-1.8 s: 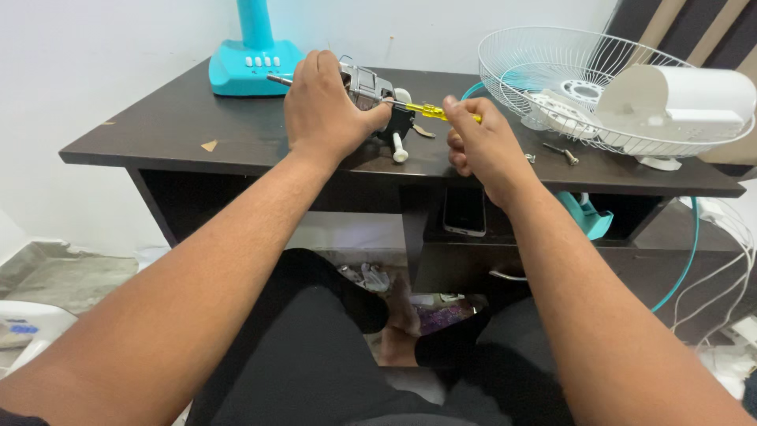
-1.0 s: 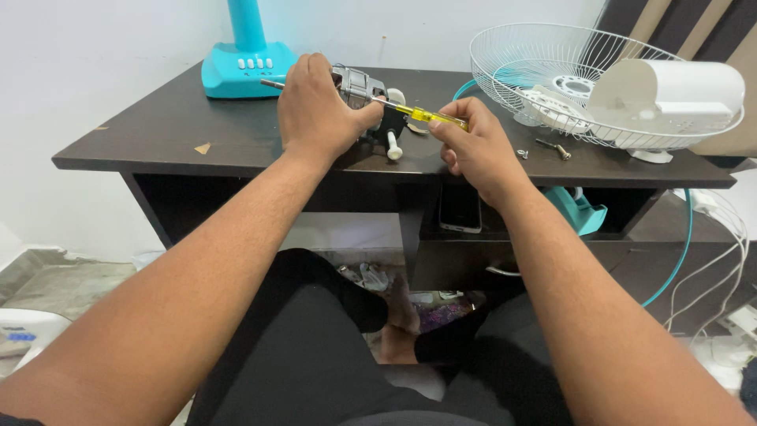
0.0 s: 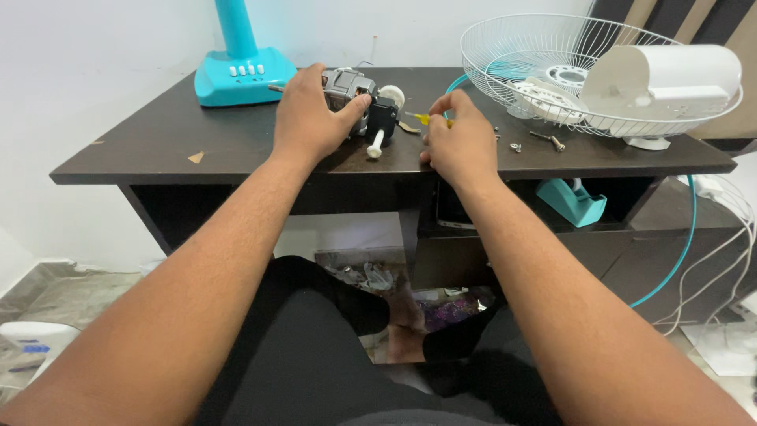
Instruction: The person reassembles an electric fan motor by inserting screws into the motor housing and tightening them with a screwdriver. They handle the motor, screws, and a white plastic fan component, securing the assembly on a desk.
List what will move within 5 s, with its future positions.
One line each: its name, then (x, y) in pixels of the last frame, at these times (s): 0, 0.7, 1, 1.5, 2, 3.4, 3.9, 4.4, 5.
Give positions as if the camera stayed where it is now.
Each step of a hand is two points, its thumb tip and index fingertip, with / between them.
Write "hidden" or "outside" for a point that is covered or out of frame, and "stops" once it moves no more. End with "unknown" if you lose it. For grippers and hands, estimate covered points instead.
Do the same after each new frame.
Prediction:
grey and black fan motor: (354, 101) (353, 97) (350, 97) (353, 98) (348, 99) (347, 100) (347, 101) (350, 105) (324, 95)
long silver screw: (541, 135) (541, 135) (541, 135) (541, 135) hidden (527, 149) (527, 149) hidden hidden
left hand: (364, 103)/(331, 84) (352, 90)/(313, 81) (349, 89)/(312, 87) (347, 93)/(311, 90) (339, 98)/(310, 94) (341, 100)/(308, 86) (339, 102)/(308, 86) (329, 98)/(322, 78) (293, 59)/(309, 66)
right hand: (437, 121)/(434, 118) (415, 135)/(425, 120) (414, 137)/(424, 121) (446, 121)/(455, 102) (536, 143)/(539, 148) (549, 151)/(543, 151) (542, 156)/(550, 159) (406, 99)/(406, 107) (326, 93)/(337, 82)

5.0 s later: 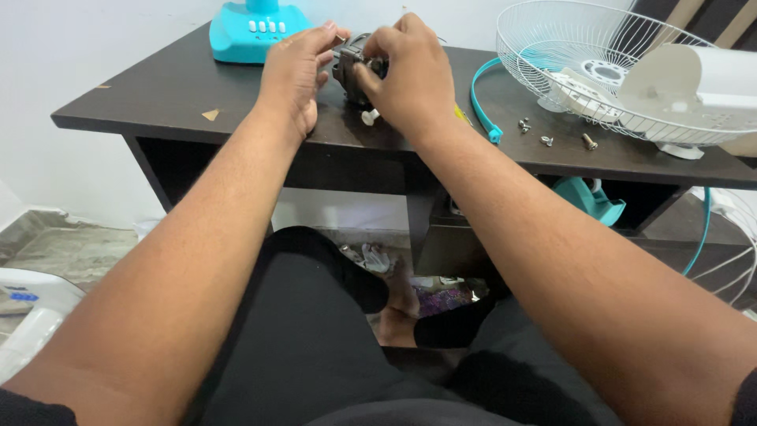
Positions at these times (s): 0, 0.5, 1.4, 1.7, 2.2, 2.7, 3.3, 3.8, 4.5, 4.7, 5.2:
grey and black fan motor: (357, 69) (362, 70) (382, 76) stops
long silver screw: hidden hidden (516, 95) (571, 114) (537, 115) (531, 115) (529, 116) (531, 114) (530, 115) (531, 116) (534, 127)
left hand: (329, 26)/(344, 35) (335, 29)/(355, 33) (348, 36)/(360, 40) stops
right hand: (361, 66)/(374, 56) (363, 68)/(370, 59) (530, 100)/(533, 103) (587, 105)/(591, 101) (545, 101)/(544, 96) (541, 101)/(541, 96) (540, 101)/(538, 96) (542, 101)/(541, 97) (541, 103)/(540, 98) (542, 104)/(540, 97) (527, 109)/(535, 103)

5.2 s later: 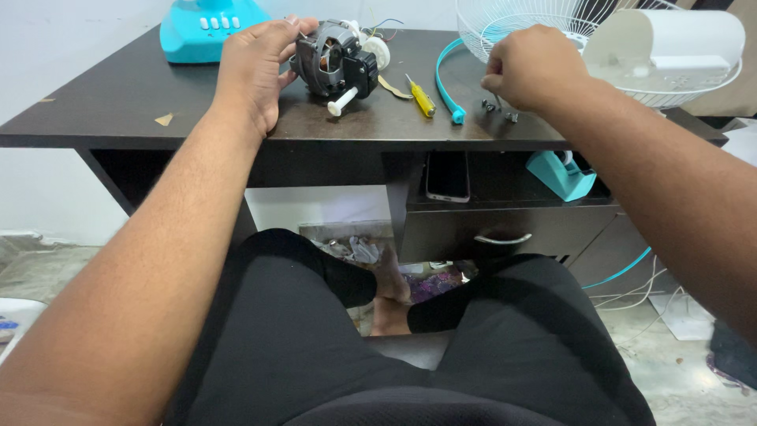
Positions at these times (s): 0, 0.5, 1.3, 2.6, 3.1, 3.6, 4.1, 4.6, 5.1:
long silver screw: (498, 102) (511, 79) hidden hidden hidden hidden hidden hidden (439, 231)
left hand: (295, 26)/(312, 27) (293, 26)/(309, 26) (295, 23)/(310, 27) (296, 28)/(315, 29) (261, 12)/(272, 38) (414, 230)/(417, 233) (414, 257)/(420, 251) (386, 241)/(397, 243) (398, 246)/(415, 249)
right hand: (490, 83)/(498, 76) (515, 54)/(516, 55) (510, 111)/(518, 100) (504, 108)/(511, 102) (496, 63)/(507, 75) (430, 225)/(455, 244) (421, 255)/(441, 270) (453, 269)/(429, 265) (458, 219)/(445, 223)

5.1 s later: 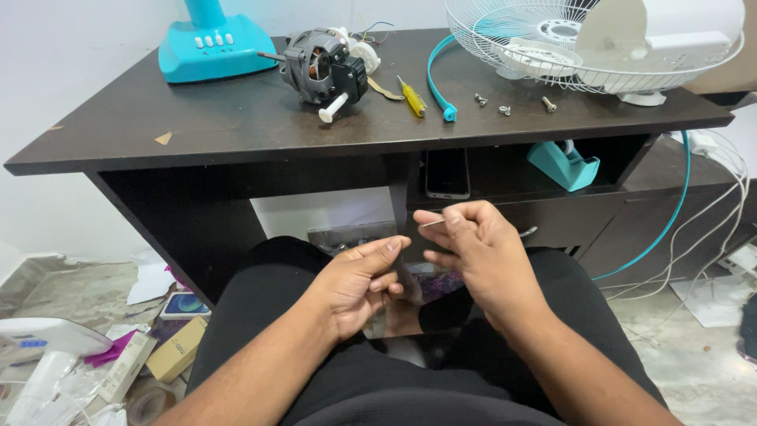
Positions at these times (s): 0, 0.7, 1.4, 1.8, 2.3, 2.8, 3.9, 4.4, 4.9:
long silver screw: (432, 222) (410, 240) (403, 242) (400, 244) (401, 246) (396, 243) (402, 243) (399, 243) (411, 243)
right hand: (449, 209)/(438, 214) (418, 232)/(422, 223) (416, 245)/(422, 239) (412, 250)/(418, 250) (411, 241)/(414, 271) (407, 245)/(413, 270) (417, 231)/(409, 273) (406, 251)/(401, 262) (413, 249)/(401, 265)

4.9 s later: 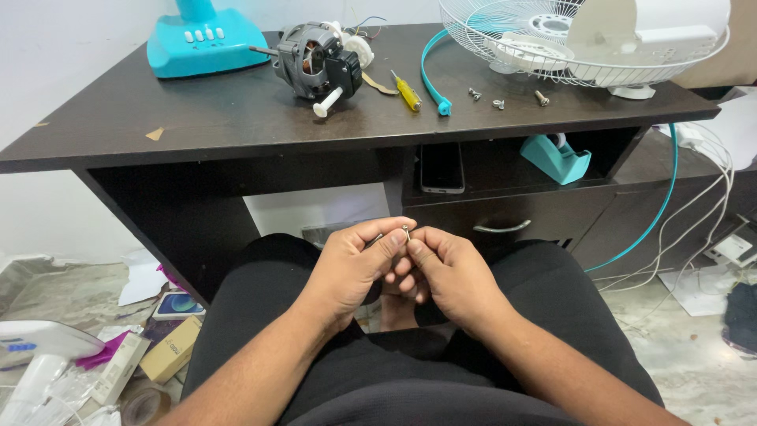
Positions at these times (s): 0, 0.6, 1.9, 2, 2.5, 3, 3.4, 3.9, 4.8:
long silver screw: (408, 235) (407, 238) hidden hidden (405, 243) (463, 161) (499, 85) (505, 95) (505, 95)
left hand: (402, 235)/(416, 226) (401, 232)/(411, 225) (404, 233)/(419, 232) (402, 233)/(417, 231) (398, 231)/(409, 232) (364, 225)/(370, 232) (363, 234)/(369, 240) (370, 232)/(375, 237) (396, 245)/(421, 245)
right hand: (410, 242)/(399, 258) (405, 248)/(400, 257) (410, 240)/(400, 255) (408, 243)/(398, 258) (399, 254)/(409, 266) (469, 184)/(469, 178) (514, 93)/(515, 92) (433, 147)/(437, 142) (415, 233)/(414, 228)

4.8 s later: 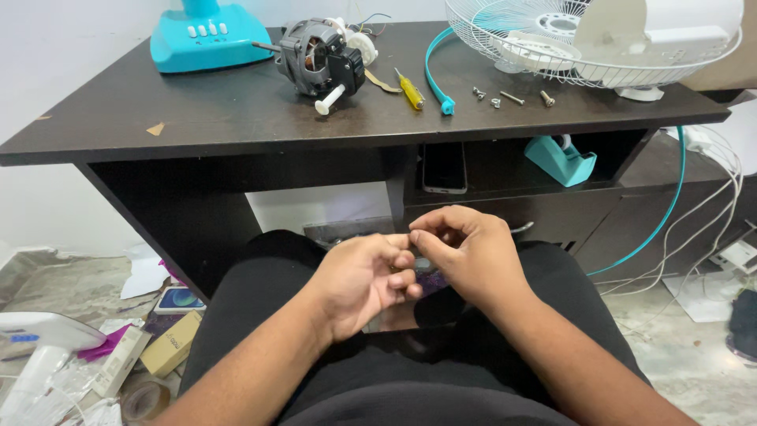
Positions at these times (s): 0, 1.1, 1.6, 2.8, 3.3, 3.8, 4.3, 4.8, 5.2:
long silver screw: hidden (405, 245) (406, 248) (409, 260) (406, 250) (406, 254) (408, 258) (448, 181) (485, 108)
left hand: (398, 247)/(423, 247) (401, 247)/(403, 224) (399, 253)/(406, 227) (404, 263)/(421, 238) (398, 255)/(412, 231) (400, 255)/(413, 229) (402, 258)/(415, 232) (403, 261)/(417, 228) (405, 194)/(403, 148)
right hand: (416, 234)/(416, 229) (420, 243)/(414, 237) (420, 250)/(413, 244) (420, 259)/(416, 260) (426, 251)/(419, 249) (426, 238)/(431, 263) (441, 223)/(439, 267) (419, 253)/(420, 256) (491, 112)/(501, 112)

